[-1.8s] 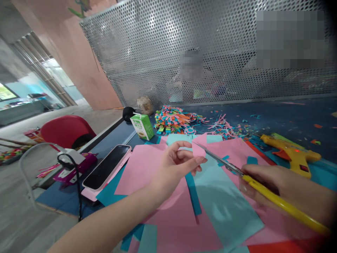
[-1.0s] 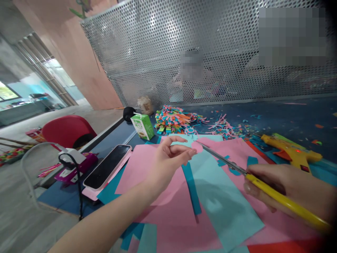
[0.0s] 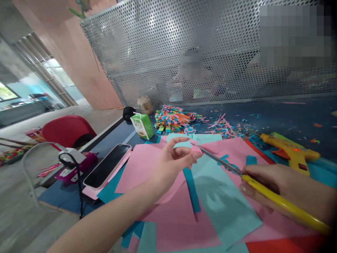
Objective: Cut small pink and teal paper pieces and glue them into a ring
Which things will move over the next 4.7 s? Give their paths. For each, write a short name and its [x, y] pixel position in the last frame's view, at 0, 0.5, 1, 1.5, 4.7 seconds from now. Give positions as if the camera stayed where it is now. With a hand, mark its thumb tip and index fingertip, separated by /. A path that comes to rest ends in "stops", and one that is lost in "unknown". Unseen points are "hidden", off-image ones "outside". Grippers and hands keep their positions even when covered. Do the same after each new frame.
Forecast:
yellow-handled scissors: [249, 178] [247, 179] [250, 177] [249, 179] [243, 165]
small pink paper piece: [196, 150] [197, 151] [199, 152] [199, 155] [214, 185]
left hand: [203, 150]/[188, 141] [207, 155]/[190, 144] [199, 150]/[186, 144] [202, 155]/[189, 146] [219, 195]/[216, 174]

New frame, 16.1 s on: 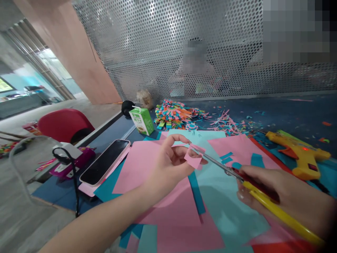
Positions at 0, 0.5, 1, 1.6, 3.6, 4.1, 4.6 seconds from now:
yellow-handled scissors: hidden [248, 185] [248, 185] [249, 180] hidden hidden [253, 176]
small pink paper piece: [194, 158] [194, 159] [197, 161] [201, 159] [225, 202] [235, 199] [195, 124]
left hand: [201, 164]/[188, 146] [202, 164]/[190, 145] [200, 166]/[190, 145] [186, 148]/[193, 151] [221, 188]/[225, 200] [222, 198]/[226, 202] [190, 136]/[188, 142]

